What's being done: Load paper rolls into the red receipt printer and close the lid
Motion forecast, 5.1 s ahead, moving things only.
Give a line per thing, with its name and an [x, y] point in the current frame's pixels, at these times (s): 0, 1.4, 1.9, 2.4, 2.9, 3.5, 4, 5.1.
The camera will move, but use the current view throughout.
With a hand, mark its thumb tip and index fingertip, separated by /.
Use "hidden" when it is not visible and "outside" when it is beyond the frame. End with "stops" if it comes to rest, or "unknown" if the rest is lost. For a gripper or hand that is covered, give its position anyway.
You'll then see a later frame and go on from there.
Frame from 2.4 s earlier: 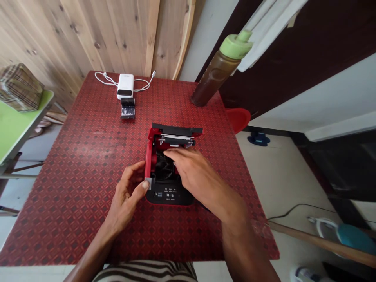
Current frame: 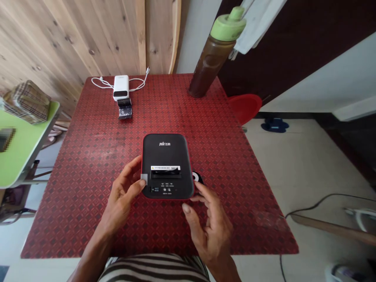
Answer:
black paper roll with white end: hidden [159, 162] [158, 160] [194, 152] [194, 147] stops
black paper roll with white end: [196, 178] [196, 178] [196, 178] [196, 178] [196, 178] [196, 178] [215, 179] [160, 160]
right hand: [188, 201]/[196, 182] [165, 159]/[159, 161] [163, 150]/[156, 150] [193, 154]/[191, 145] [190, 149]/[193, 144] [200, 182]/[193, 172] [213, 185]/[209, 174] [169, 155]/[163, 161]

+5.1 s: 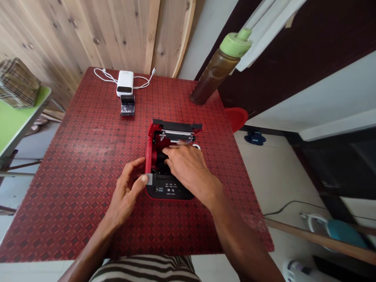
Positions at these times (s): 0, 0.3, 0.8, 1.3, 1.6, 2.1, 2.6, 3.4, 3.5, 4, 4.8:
black hinged lid of the red receipt printer: [176, 130] [176, 130] [176, 130] [176, 130] [176, 130] [176, 145] [172, 153] [175, 131] stops
black paper roll with white end: [163, 160] [165, 160] [163, 160] [164, 160] [168, 162] hidden hidden hidden hidden hidden [169, 152]
left hand: [148, 172]/[148, 160] [148, 172]/[148, 161] [148, 171]/[147, 160] [147, 172]/[148, 161] [142, 140]/[142, 131] [159, 145]/[154, 135] [157, 163]/[152, 143] [152, 174]/[148, 153] [151, 175]/[148, 153] [151, 174]/[148, 154] [148, 175]/[146, 155]
right hand: [171, 156]/[164, 162] [176, 163]/[167, 171] [169, 168]/[168, 182] [167, 165]/[166, 175] [179, 174]/[170, 178] [184, 187]/[176, 186] [180, 183]/[173, 181] [190, 193]/[198, 176] [189, 194]/[197, 176] [189, 195]/[196, 178] [191, 164]/[179, 155]

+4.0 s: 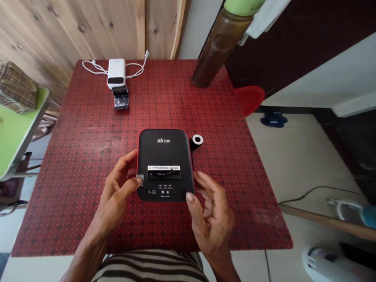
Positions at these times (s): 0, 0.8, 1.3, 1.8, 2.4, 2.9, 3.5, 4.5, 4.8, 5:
black paper roll with white end: [197, 142] [197, 142] [197, 142] [197, 142] [197, 142] [197, 142] [195, 141] [157, 152] [156, 154] [157, 159]
black paper roll with white end: hidden [162, 150] [154, 159] [155, 153] [207, 183] [195, 181] stops
right hand: [187, 193]/[195, 174] [187, 161]/[172, 151] [161, 156]/[161, 163] [162, 155]/[158, 153] [203, 187]/[199, 178] [194, 189]/[187, 174] [191, 147]/[190, 138] [171, 156]/[163, 156] [168, 155]/[161, 156] [163, 149]/[162, 155]

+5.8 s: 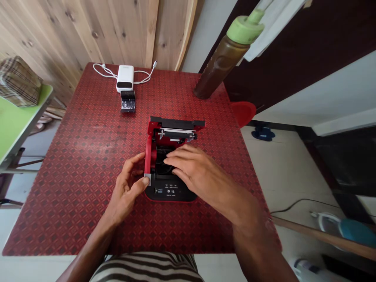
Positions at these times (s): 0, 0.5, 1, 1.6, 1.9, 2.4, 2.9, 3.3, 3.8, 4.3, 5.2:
black hinged lid of the red receipt printer: [176, 127] [176, 127] [179, 135] [171, 152] [172, 151] [176, 127] stops
black paper roll with white end: [164, 159] [166, 158] [166, 164] hidden hidden hidden hidden [163, 159] [163, 159] [161, 161] [242, 136]
left hand: [150, 174]/[147, 155] [141, 163]/[144, 150] [159, 114]/[163, 128] [159, 161]/[151, 143] [158, 162]/[150, 143] [149, 173]/[148, 154] [152, 170]/[149, 153] [150, 172]/[147, 152] [149, 174]/[148, 154] [149, 173]/[148, 154] [146, 172]/[146, 154]
right hand: [170, 165]/[162, 168] [177, 165]/[171, 172] [183, 186]/[173, 184] [180, 184]/[172, 179] [179, 183]/[172, 180] [197, 197]/[206, 179] [188, 198]/[204, 179] [189, 198]/[204, 177] [168, 158]/[159, 151] [165, 149]/[158, 149] [233, 135]/[241, 133]

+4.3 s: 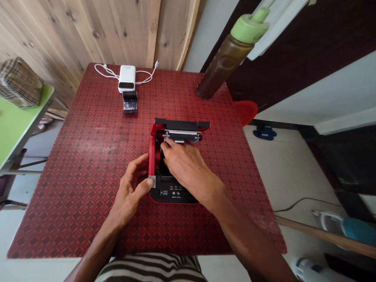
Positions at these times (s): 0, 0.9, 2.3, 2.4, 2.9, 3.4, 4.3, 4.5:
black paper roll with white end: [164, 162] [248, 137] [198, 154] stops
black paper roll with white end: [204, 186] [204, 186] [204, 186] [204, 186] [229, 194] [251, 210] [215, 196] [212, 193]
right hand: [169, 150]/[162, 150] [238, 136]/[246, 134] [204, 190]/[202, 178] [194, 194]/[196, 181] [210, 197]/[215, 186] [227, 223]/[218, 194] [200, 220]/[192, 190] [193, 207]/[190, 181]

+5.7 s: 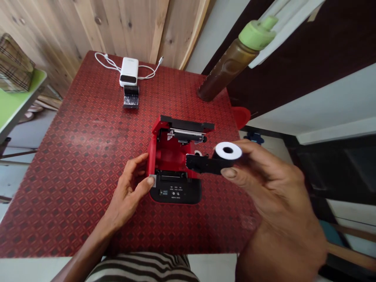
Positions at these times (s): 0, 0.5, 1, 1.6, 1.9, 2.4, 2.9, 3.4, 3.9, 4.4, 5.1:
black hinged lid of the red receipt printer: [185, 128] [185, 128] [185, 128] [185, 128] [185, 128] [185, 128] [185, 128] [185, 128] [188, 128] [179, 149] [176, 153]
black paper roll with white end: [226, 156] [170, 161] [166, 162] [169, 161] [169, 161] [168, 161] [176, 161] [176, 162] [175, 162] hidden hidden
left hand: [156, 173]/[152, 156] [155, 173]/[152, 156] [154, 173]/[151, 155] [155, 172]/[152, 156] [155, 173]/[151, 156] [155, 174]/[151, 156] [140, 138]/[136, 127] [175, 84]/[181, 111] [176, 108]/[175, 114] [169, 154]/[159, 133] [167, 166]/[156, 142]
right hand: [219, 165]/[219, 152] [177, 164]/[169, 166] [174, 159]/[168, 161] [183, 167]/[168, 169] [178, 171]/[165, 174] [175, 166]/[173, 176] [186, 167]/[177, 172] [190, 179]/[183, 179] [194, 182]/[181, 182] [194, 188]/[184, 182] [186, 182]/[185, 172]

